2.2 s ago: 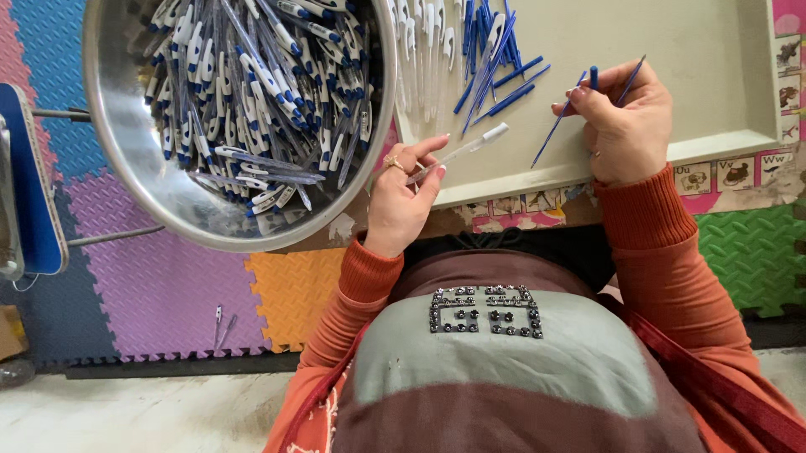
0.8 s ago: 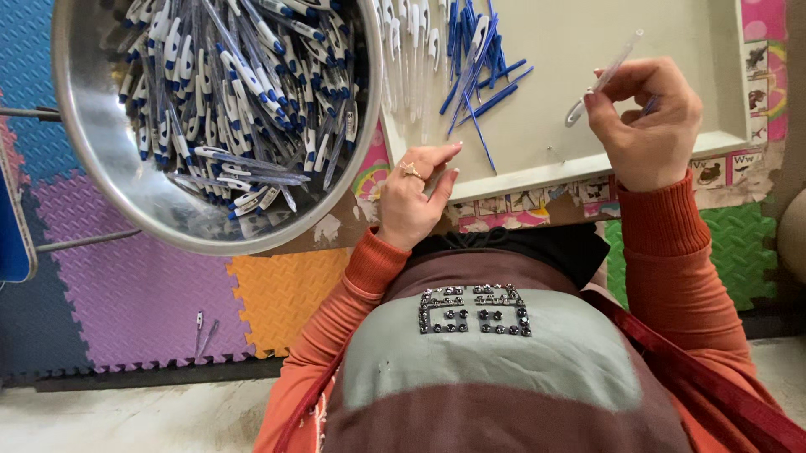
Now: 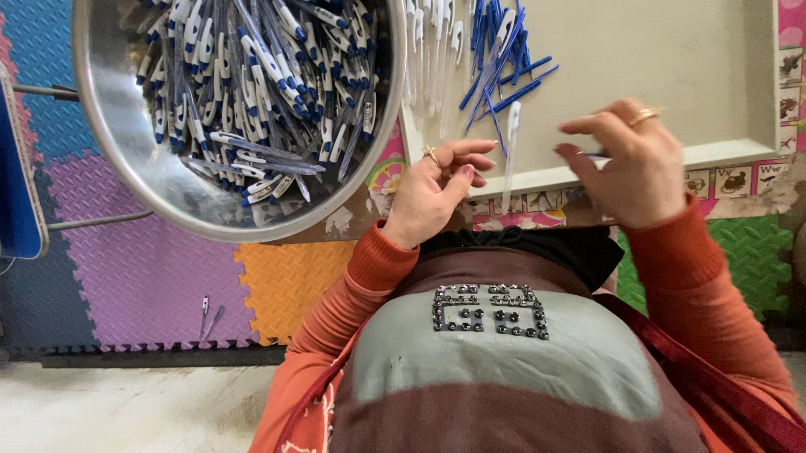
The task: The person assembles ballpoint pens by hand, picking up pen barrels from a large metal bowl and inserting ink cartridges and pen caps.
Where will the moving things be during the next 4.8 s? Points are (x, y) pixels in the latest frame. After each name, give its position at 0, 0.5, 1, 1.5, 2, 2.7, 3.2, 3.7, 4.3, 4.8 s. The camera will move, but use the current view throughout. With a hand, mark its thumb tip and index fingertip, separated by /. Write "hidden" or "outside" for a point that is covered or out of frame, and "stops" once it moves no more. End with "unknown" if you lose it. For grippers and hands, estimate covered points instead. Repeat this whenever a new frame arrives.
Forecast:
clear pen barrel with white clip: (510, 154) (524, 143) (487, 66) (475, 38) (460, 51) hidden hidden hidden hidden hidden
clear pen barrel with white clip: hidden hidden hidden hidden hidden hidden hidden (260, 76) (450, 133) (484, 141)
thin blue poking rod: (594, 155) (600, 118) (602, 57) (524, 121) (519, 132) (556, 85) (534, 111) (542, 142) (518, 146) (496, 150)
blue ink refill: (496, 123) (496, 123) (496, 123) (513, 91) hidden hidden hidden hidden hidden hidden
left hand: (471, 168)/(490, 147) (509, 179)/(525, 135) (476, 103)/(475, 61) (463, 95)/(468, 47) (446, 69)/(447, 36) (501, 115)/(499, 84) (256, 80)/(262, 60) (251, 83)/(262, 62) (447, 153)/(467, 102) (476, 166)/(483, 129)
right hand: (557, 144)/(566, 128) (583, 127)/(601, 125) (569, 66)/(586, 70) (513, 130)/(533, 126) (523, 141)/(528, 113) (527, 99)/(550, 48) (505, 122)/(520, 74) (516, 155)/(518, 124) (510, 155)/(490, 149) (502, 155)/(501, 143)

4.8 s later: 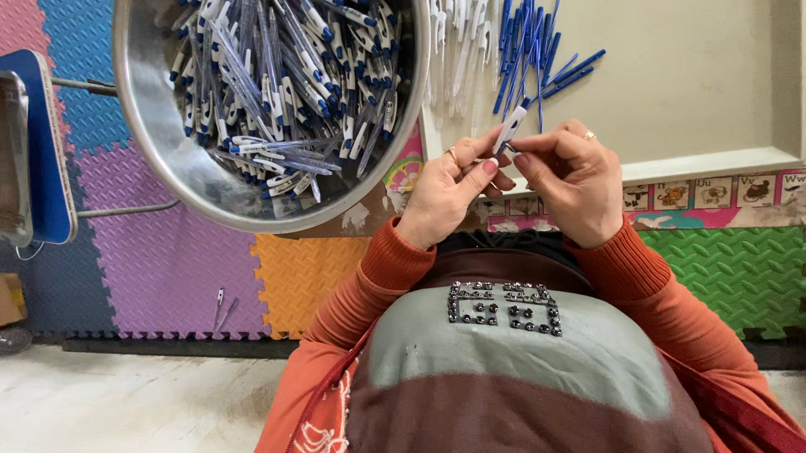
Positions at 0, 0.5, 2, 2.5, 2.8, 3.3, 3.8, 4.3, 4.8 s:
clear pen barrel with white clip: (502, 141) (505, 148) (514, 146) (518, 137) (503, 139) (503, 131) (460, 135) (484, 133) (456, 33)
thin blue poking rod: (514, 150) hidden (594, 135) (599, 139) (662, 125) (657, 125) (622, 57) (544, 143) (683, 71)
blue ink refill: hidden hidden hidden hidden (571, 117) (558, 126) (560, 106) (532, 103) (532, 103)
blue pen plunger: (525, 104) (529, 114) (555, 148) (568, 136) (641, 115) (639, 117) (602, 55) (562, 67) (562, 67)
left hand: (494, 165)/(501, 129) (500, 167)/(503, 128) (496, 151)/(513, 131) (499, 135)/(525, 116) (465, 142)/(503, 124) (516, 150)/(513, 133) (471, 148)/(468, 154) (493, 149)/(487, 158) (457, 89)/(455, 35)
right hand: (520, 155)/(519, 143) (517, 160)/(516, 149) (574, 112)/(539, 115) (556, 133)/(546, 123) (616, 102)/(621, 89) (606, 104)/(614, 95) (590, 58)/(586, 50) (511, 144)/(511, 141) (636, 77)/(644, 78)

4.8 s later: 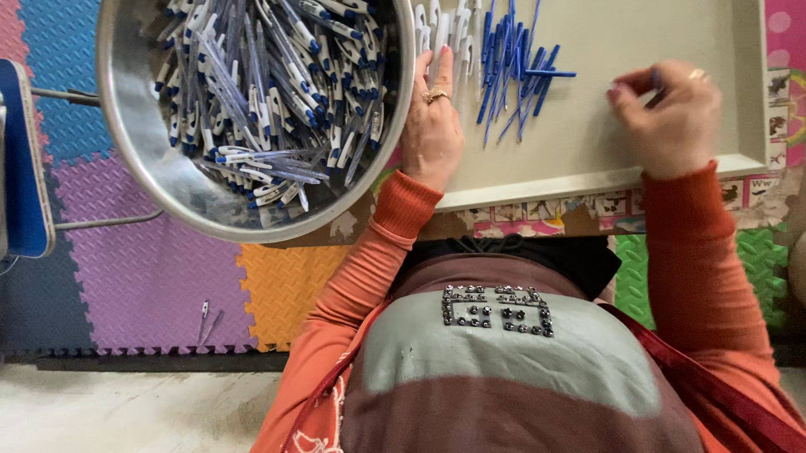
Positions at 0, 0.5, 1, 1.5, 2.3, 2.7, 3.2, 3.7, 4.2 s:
clear pen barrel with white clip: hidden hidden hidden (373, 105) (480, 177) (476, 180) (477, 174) (493, 155) (482, 157)
thin blue poking rod: (656, 83) (716, 63) (684, 81) hidden hidden hidden hidden (557, 122) (613, 104)
blue pen plunger: hidden hidden hidden hidden (464, 124) (469, 133) (461, 121) (520, 124) (578, 127)
left hand: (444, 99)/(441, 48) (462, 202)/(479, 167) (355, 111)/(345, 104) (397, 126)/(404, 101) (471, 142)/(477, 119) (480, 151)/(484, 129) (474, 141)/(474, 123) (487, 171)/(485, 150) (464, 169)/(477, 164)
right hand: (614, 88)/(621, 89) (684, 54)/(682, 49) (657, 76)/(658, 68) (657, 78)/(654, 76) (497, 168)/(497, 156) (494, 170)/(494, 163) (490, 165)/(487, 158) (532, 119)/(522, 113) (591, 92)/(569, 92)

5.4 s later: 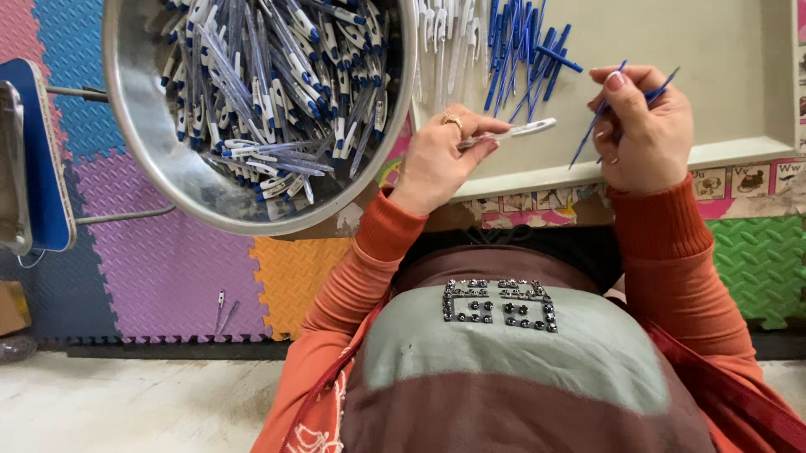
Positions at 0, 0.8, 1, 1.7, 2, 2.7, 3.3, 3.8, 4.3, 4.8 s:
clear pen barrel with white clip: (506, 133) (481, 139) (491, 147) (585, 84) (509, 136) (448, 76) (447, 62) hidden hidden hidden
thin blue poking rod: (657, 91) (588, 59) (600, 71) (626, 99) (556, 141) (607, 138) (634, 58) (757, 14) (663, 76) (661, 79)
blue ink refill: (596, 118) (533, 87) stops
blue pen plunger: (640, 99) (571, 57) (624, 76) (624, 76) (624, 76) (624, 76) (624, 76) hidden hidden hidden
left hand: (495, 144)/(505, 129) (473, 147)/(487, 112) (497, 150)/(505, 107) (529, 150)/(528, 140) (501, 142)/(486, 138) (462, 109)/(450, 98) (456, 120)/(457, 99) (351, 155)/(372, 136) (351, 154)/(327, 134) (285, 130)/(278, 127)
right hand: (613, 75)/(603, 80) (549, 68)/(558, 29) (509, 157)/(497, 128) (584, 110)/(593, 90) (521, 144)/(516, 133) (593, 154)/(608, 147) (595, 66)/(605, 68) (712, 7)/(715, 9) (636, 75)/(642, 83) (627, 75)/(643, 83)

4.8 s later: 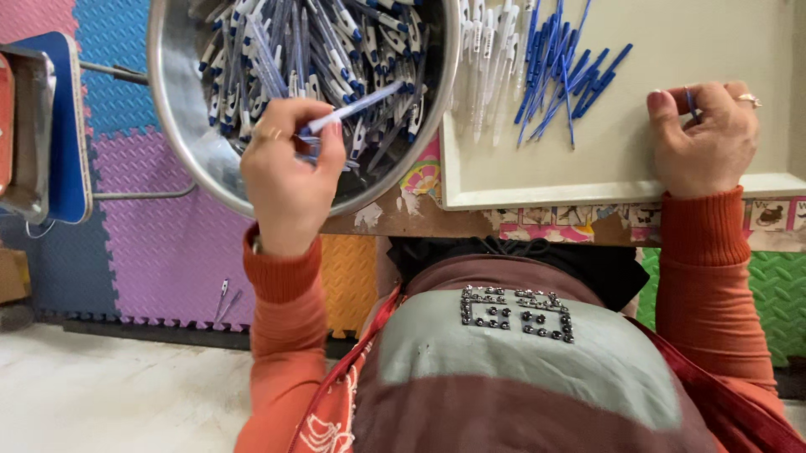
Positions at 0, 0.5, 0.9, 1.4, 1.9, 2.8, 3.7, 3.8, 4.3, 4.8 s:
clear pen barrel with white clip: (355, 107) (538, 149) (512, 127) (535, 156) (538, 160) (529, 163) (534, 164) (536, 160) (520, 164) (507, 166)
thin blue poking rod: (691, 106) hidden hidden hidden hidden hidden (603, 135) (596, 132) (671, 140) (675, 118)
blue ink refill: hidden hidden hidden hidden hidden hidden hidden hidden (596, 119) (620, 115)
blue pen plunger: (306, 131) (474, 131) (461, 83) (542, 101) (556, 114) (551, 122) (638, 105) (648, 103) (704, 92) (675, 94)
left hand: (331, 119)/(324, 115) (509, 146)/(513, 132) (521, 138)/(507, 95) (539, 170)/(549, 130) (535, 182)/(542, 137) (523, 184)/(531, 144) (533, 180)/(541, 141) (530, 181)/(539, 143) (504, 178)/(530, 150) (493, 179)/(517, 153)
right hand: (658, 99)/(673, 108) (596, 144)/(576, 143) (561, 147)/(549, 139) (555, 155)/(554, 147) (554, 158)/(555, 151) (552, 161)/(546, 157) (564, 136)/(551, 121) (565, 130)/(548, 122) (709, 79)/(680, 70) (649, 95)/(627, 103)

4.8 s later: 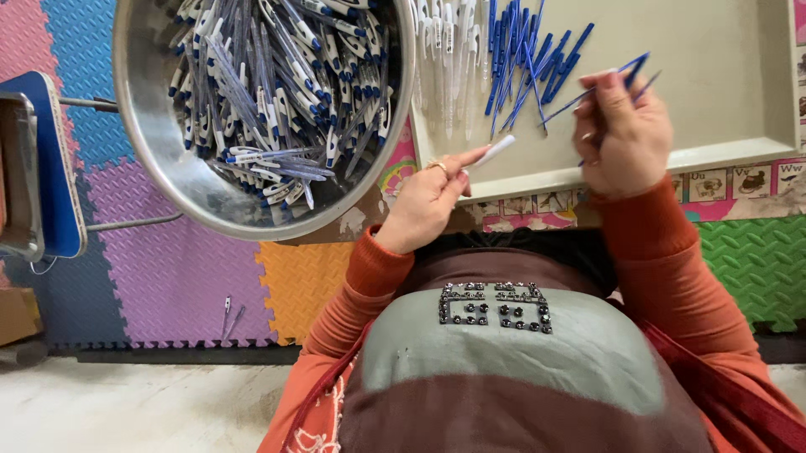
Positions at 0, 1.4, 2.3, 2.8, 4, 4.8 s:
clear pen barrel with white clip: (476, 161) (447, 60) hidden hidden hidden hidden
clear pen barrel with white clip: hidden hidden hidden hidden (323, 132) (412, 136)
thin blue poking rod: (636, 96) (587, 107) (529, 64) (521, 73) hidden hidden
blue ink refill: (582, 98) (583, 126) hidden hidden hidden hidden
blue pen plunger: (633, 72) (599, 93) hidden hidden hidden hidden
left hand: (464, 175)/(485, 147) (456, 106)/(444, 56) (489, 152)/(475, 128) (491, 155)/(497, 151) (333, 132)/(329, 121) (415, 145)/(410, 131)
right hand: (608, 76)/(588, 85) (577, 102)/(567, 100) (507, 86)/(523, 77) (512, 89)/(523, 84) (666, 36)/(657, 55) (509, 148)/(507, 138)

